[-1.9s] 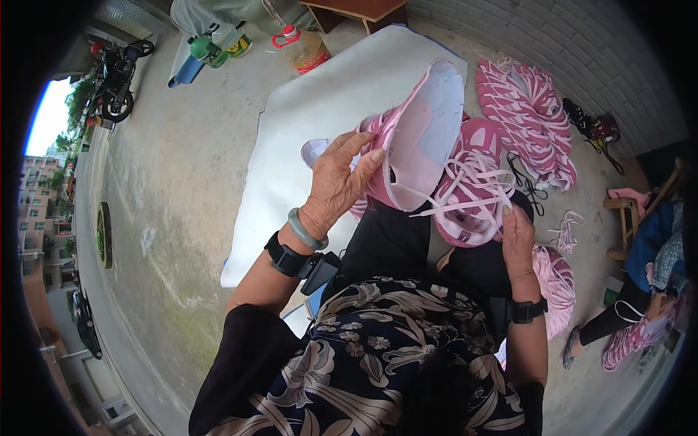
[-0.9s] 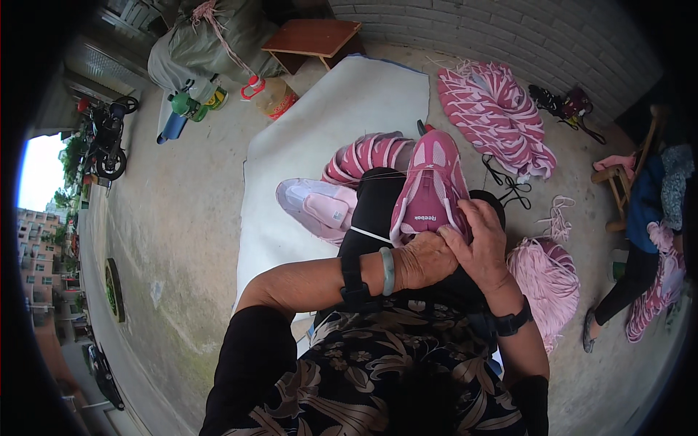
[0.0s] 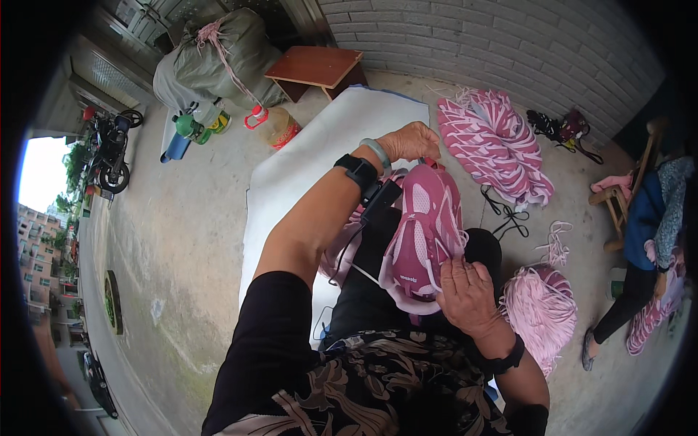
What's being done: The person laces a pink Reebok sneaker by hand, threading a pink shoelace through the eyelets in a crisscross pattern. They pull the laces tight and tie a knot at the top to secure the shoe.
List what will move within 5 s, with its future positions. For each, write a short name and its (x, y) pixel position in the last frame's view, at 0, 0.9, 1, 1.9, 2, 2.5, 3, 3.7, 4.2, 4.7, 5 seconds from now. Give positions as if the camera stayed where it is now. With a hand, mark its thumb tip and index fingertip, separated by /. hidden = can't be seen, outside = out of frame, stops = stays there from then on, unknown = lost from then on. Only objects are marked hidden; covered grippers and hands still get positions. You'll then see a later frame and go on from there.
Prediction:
pink Reebok sneaker upper: (423, 240) (434, 236) (435, 234) (441, 242) stops
pink shoelace: hidden hidden hidden hidden hidden hidden (531, 274) (511, 241) (464, 227) (460, 232) (453, 216)
left hand: (437, 158)/(426, 159) (408, 251)/(402, 247) (416, 244)/(408, 239) (392, 240)/(391, 242) (382, 236)/(383, 240) (381, 237)/(379, 243) (404, 236)/(404, 235) (399, 215)/(399, 221) (462, 238)/(460, 233) (446, 236)/(445, 230) (451, 226)/(446, 217)
right hand: (446, 290)/(450, 263) (466, 272)/(473, 251) (467, 261)/(472, 243) (520, 280)/(521, 278) (523, 289)/(525, 285) (518, 289)/(519, 289) (530, 263)/(529, 258) (636, 271)/(634, 263) (465, 236)/(462, 234) (471, 221)/(471, 217) (454, 220)/(453, 218)

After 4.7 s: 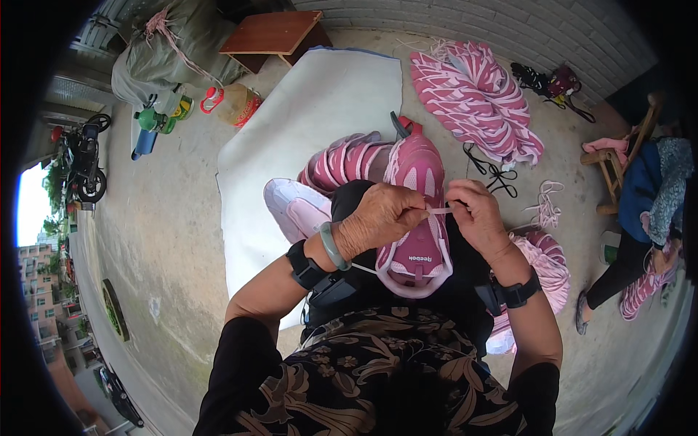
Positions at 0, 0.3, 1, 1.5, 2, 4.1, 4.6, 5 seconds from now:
pink shoelace: (438, 210) (430, 194) (423, 202) (421, 208) (425, 208) (422, 218) (424, 199) (426, 199)
left hand: (423, 217)/(421, 210) (428, 206)/(421, 195) (412, 209)/(405, 205) (415, 215)/(407, 207) (418, 222)/(413, 205) (136, 99)/(134, 98) (118, 96)/(116, 93) (119, 74)/(116, 71)
right hand: (452, 198)/(451, 192) (431, 198)/(429, 196) (433, 204)/(441, 204) (426, 215)/(430, 216) (433, 211)/(438, 208) (673, 168)/(670, 161) unknown

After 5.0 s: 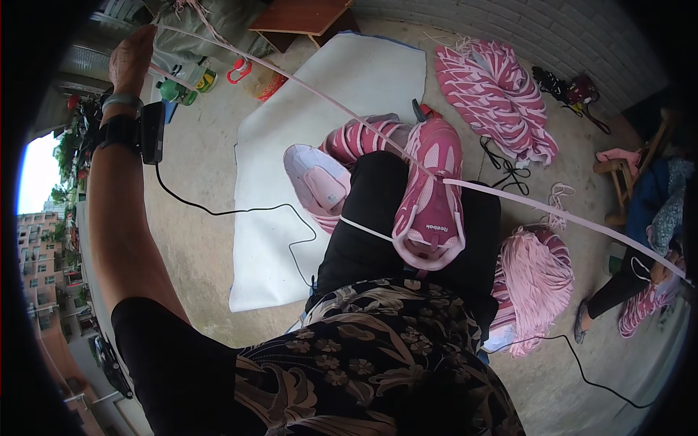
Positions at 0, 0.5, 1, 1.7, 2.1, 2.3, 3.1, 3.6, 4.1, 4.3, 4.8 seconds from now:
pink shoelace: (441, 180) (437, 181) (446, 183) (446, 179) (444, 178) (443, 179) (438, 188) (415, 169) (440, 143) (449, 134) (461, 135)
left hand: (155, 30)/(152, 29) (374, 173)/(373, 161) (442, 214)/(440, 187) (442, 216)/(442, 178) (441, 215)/(443, 179) (435, 211)/(434, 176) (417, 188)/(420, 178) (396, 166)/(394, 163) (392, 193)/(392, 196) (394, 191)/(392, 192) (420, 165)/(417, 176)

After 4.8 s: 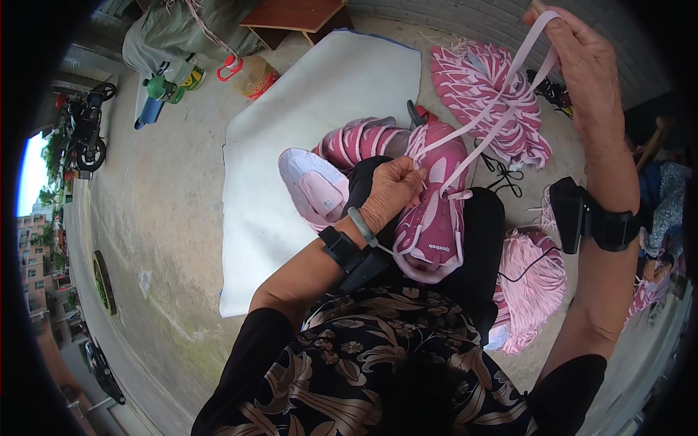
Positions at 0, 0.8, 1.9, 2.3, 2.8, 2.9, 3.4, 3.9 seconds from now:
pink shoelace: (474, 147) (441, 152) (424, 176) (424, 186) (417, 196) (413, 206) (404, 201) (440, 193)
left hand: (425, 172)/(421, 183) (427, 185)/(422, 182) (424, 206)/(420, 192) (417, 199)/(415, 188) (415, 198)/(424, 197) (417, 197)/(426, 197) (415, 192)/(417, 182) (419, 196)/(401, 193)
right hand: (545, 7)/(532, 25) (433, 22)/(420, 14) (436, 199)/(434, 186) (429, 200)/(433, 186) (433, 199)/(436, 187) (429, 198)/(432, 183) (418, 200)/(420, 184) (533, 323)/(536, 324)

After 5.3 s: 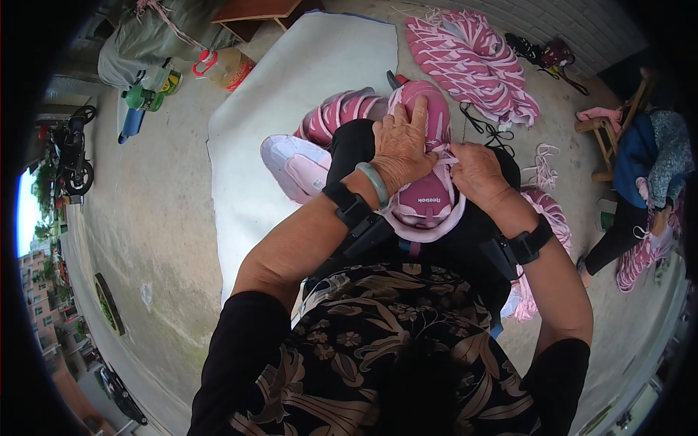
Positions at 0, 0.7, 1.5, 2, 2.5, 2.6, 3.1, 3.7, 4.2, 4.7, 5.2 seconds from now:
pink shoelace: (445, 157) (455, 159) (418, 153) (478, 261) (434, 152) (438, 154) (435, 152) (463, 157) (516, 154) (489, 139) (470, 232)
left hand: (430, 156)/(418, 97) (440, 155)/(448, 133) (145, 248)/(150, 252) (40, 173)/(40, 160) (389, 118)/(393, 110) (425, 146)/(428, 128) (432, 169)/(437, 124) (433, 113)/(435, 80) (439, 122)/(428, 81) (479, 116)/(472, 95) (459, 249)/(444, 252)
right hand: (456, 163)/(454, 151) (460, 162)/(445, 149) (462, 173)/(464, 161) (668, 275)/(670, 266) (479, 185)/(467, 179) (452, 174)/(441, 168) (445, 158)/(435, 153) (523, 121)/(501, 122) (500, 345)/(492, 333) (545, 273)/(545, 274) (570, 140)/(577, 145)

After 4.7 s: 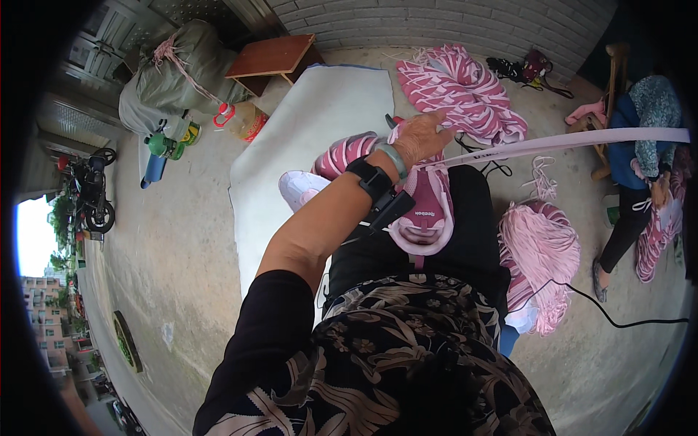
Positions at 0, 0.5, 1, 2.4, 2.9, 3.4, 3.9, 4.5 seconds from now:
pink shoelace: (474, 156) (465, 236) (449, 195) (445, 202) (432, 194) (433, 190) (432, 195) (425, 184)
left hand: (458, 135)/(452, 120) (457, 252)/(446, 259) (460, 245)/(448, 256) (463, 241)/(447, 253) (464, 241)/(447, 253) (465, 249)/(452, 251) (484, 288)/(461, 278) (480, 284)/(478, 273)
right hand: (548, 268)/(549, 269) (542, 137)/(548, 139) (446, 172)/(450, 169) (425, 174)/(427, 166) (413, 162)/(420, 158) (410, 159)/(418, 152) (420, 163)/(428, 149) (436, 220)/(431, 202)

